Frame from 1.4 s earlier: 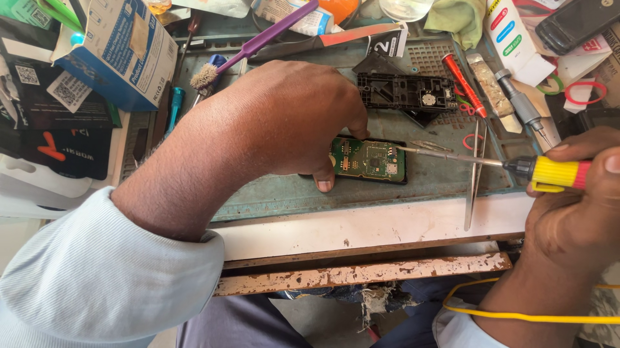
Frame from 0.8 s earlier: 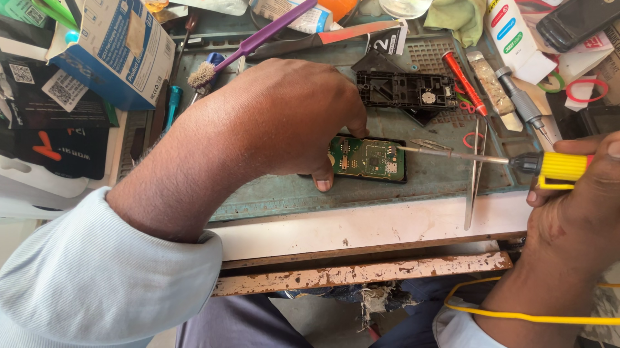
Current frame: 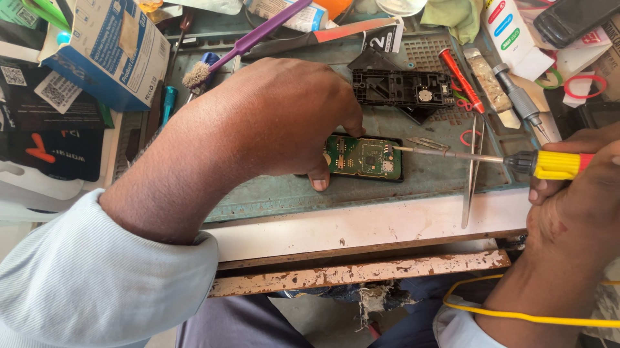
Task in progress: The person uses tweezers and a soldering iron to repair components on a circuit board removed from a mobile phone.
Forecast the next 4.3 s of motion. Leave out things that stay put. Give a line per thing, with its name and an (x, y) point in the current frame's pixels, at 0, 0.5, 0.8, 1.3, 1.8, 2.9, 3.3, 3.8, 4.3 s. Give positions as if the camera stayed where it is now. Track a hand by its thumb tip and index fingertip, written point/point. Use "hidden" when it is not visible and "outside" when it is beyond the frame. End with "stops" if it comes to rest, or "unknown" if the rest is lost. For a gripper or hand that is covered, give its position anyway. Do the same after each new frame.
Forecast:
yellow and red soldering iron: (521, 162) (518, 169) (521, 162) (518, 168) (504, 168) (520, 169) (525, 168) (523, 170) (521, 172)
right hand: (582, 151)/(558, 162) (612, 162)/(556, 173) (618, 161)/(558, 174) (593, 143)/(563, 178) (582, 157)/(549, 183) (614, 155)/(553, 175) (615, 149)/(559, 177) (609, 147)/(552, 166) (608, 163)/(554, 184)

